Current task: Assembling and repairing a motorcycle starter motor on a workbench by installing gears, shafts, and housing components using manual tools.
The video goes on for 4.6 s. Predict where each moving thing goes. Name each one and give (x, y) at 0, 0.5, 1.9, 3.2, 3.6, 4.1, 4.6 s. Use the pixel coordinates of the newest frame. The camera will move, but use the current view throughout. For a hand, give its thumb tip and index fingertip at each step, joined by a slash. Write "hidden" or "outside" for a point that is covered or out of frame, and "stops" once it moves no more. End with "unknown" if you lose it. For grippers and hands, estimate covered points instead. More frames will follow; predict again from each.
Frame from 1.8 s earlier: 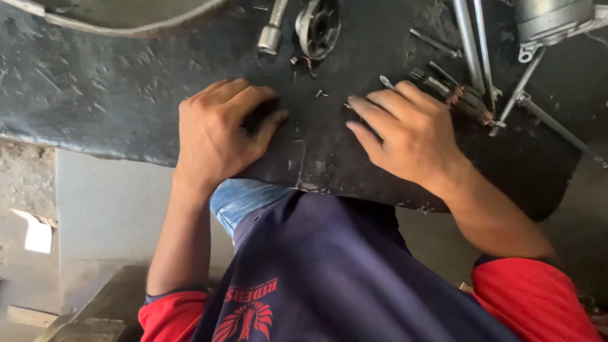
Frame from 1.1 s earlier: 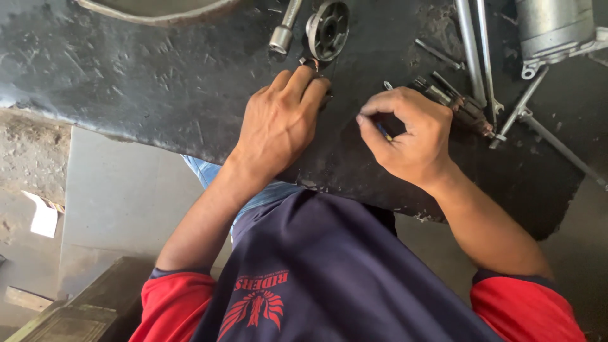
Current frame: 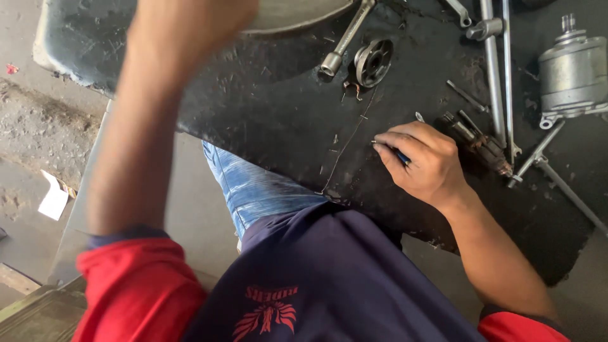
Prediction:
black brush holder plate: hidden hidden (390, 150) (383, 156) (377, 155) (372, 151) (370, 149)
tiny metal screw: (374, 142) (372, 145) (414, 141) hidden (403, 147) (433, 153) (379, 153)
left hand: (295, 31)/(291, 15) (316, 39)/(300, 6) (391, 168)/(396, 124) (383, 167)/(395, 128) (381, 170)/(391, 127) (382, 173)/(388, 125) (382, 167)/(377, 121)
right hand: (378, 145)/(383, 138) (375, 147)/(380, 142) (419, 143)/(422, 140) (404, 142)/(412, 136) (408, 146)/(414, 140) (439, 150)/(442, 144) (391, 154)/(394, 144)

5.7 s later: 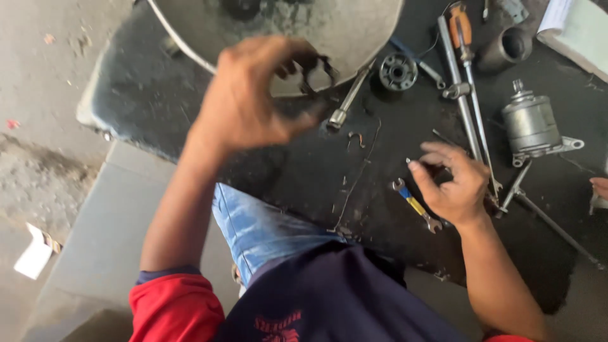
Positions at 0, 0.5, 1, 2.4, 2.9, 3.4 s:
round metal end cap: (398, 71) (398, 71) (398, 71) (420, 46) hidden hidden
black brush holder plate: (309, 72) (275, 15) hidden hidden (269, 22) (269, 22)
left hand: (312, 102)/(305, 55) (273, 31)/outside unknown
right hand: (415, 161)/(427, 144) (410, 160)/(420, 143) (412, 154)/(424, 137) (406, 74)/outside (370, 28)/(380, 13) unknown

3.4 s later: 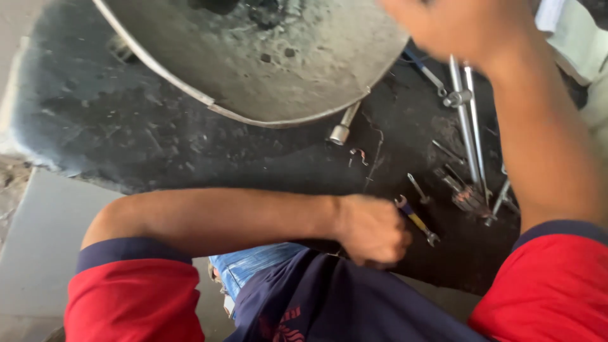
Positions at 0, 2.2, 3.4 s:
copper-wound armature: (465, 197) (465, 197) (453, 171)
left hand: (372, 262)/(382, 246) (377, 252)/(385, 238) (431, 170)/(442, 153)

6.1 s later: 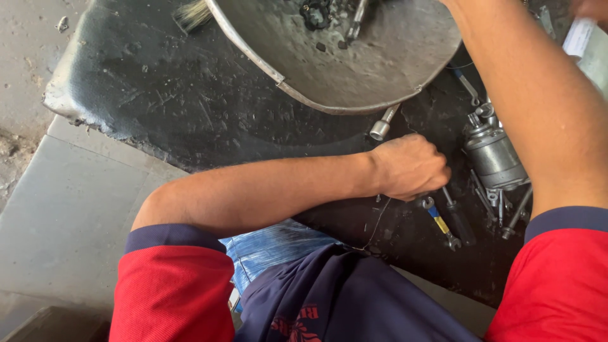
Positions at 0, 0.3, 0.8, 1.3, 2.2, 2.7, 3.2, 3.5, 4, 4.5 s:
silver starter motor: (496, 157) (496, 157) (496, 157) (496, 157) (496, 157) (496, 157) (496, 157) (496, 157) (496, 157) (448, 155)
left hand: (418, 186)/(422, 173) (417, 186)/(421, 173) (414, 192)/(427, 177) (425, 196)/(417, 177) (418, 194)/(415, 182) (416, 194)/(416, 185) (399, 205)/(413, 187) (425, 191)/(430, 174) (466, 177)/(513, 159) (451, 173)/(509, 153)
right hand: outside/(508, 14) (529, 78)/(498, 92) (536, 52)/(529, 57) (466, 127)/(507, 93) unknown

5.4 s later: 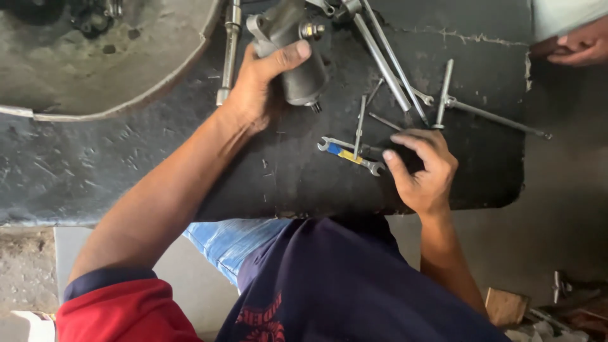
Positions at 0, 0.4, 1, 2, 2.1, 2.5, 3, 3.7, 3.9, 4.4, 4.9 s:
silver starter motor: (295, 59) (286, 69) (327, 96) (369, 83) (386, 83) (317, 116) (303, 98) (306, 102) (302, 111) (315, 127) (324, 138)
small silver wrench: (416, 93) (416, 93) (416, 93) (416, 93) (416, 93) (416, 93) (416, 93) (473, 67) (424, 158) (394, 151) (358, 157)
left hand: (301, 52)/(307, 32) (254, 27)/(306, 29) (320, 49)/(326, 71) (321, 132)/(319, 114) (313, 127)/(312, 114) (311, 119)/(341, 79) (314, 123)/(314, 69) (314, 144)/(304, 66) (310, 151)/(321, 76) (332, 147)/(323, 102) (340, 150)/(334, 111)
right hand: (387, 148)/(398, 136) (348, 156)/(354, 135) (322, 138)/(349, 73) (400, 90)/(358, 82) (410, 84)/(368, 73) (386, 88)/(351, 86) (423, 106)/(423, 94) (478, 101)/(484, 98) (442, 154)/(434, 128) (402, 174)/(387, 160) (364, 176)/(364, 161)

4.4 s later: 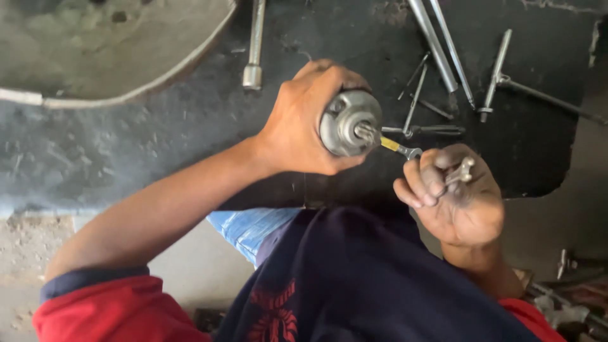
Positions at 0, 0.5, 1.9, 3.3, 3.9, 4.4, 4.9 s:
silver starter motor: (350, 123) (358, 136) (363, 141) (366, 134) (359, 122) (356, 127) (358, 100)
small silver wrench: (458, 175) (409, 157) (392, 179) (411, 165) (392, 191) (377, 191) (400, 134)
left hand: (367, 145)/(362, 94) (376, 147)/(374, 104) (379, 143)/(377, 103) (370, 142)/(386, 103) (366, 138)/(378, 87) (366, 140)/(372, 96) (355, 136)/(375, 83)
right hand: (452, 185)/(436, 168) (400, 177)/(401, 160) (377, 167)/(372, 174) (378, 161)/(384, 190) (386, 161)/(362, 188) (371, 156)/(355, 187) (373, 146)/(389, 177)

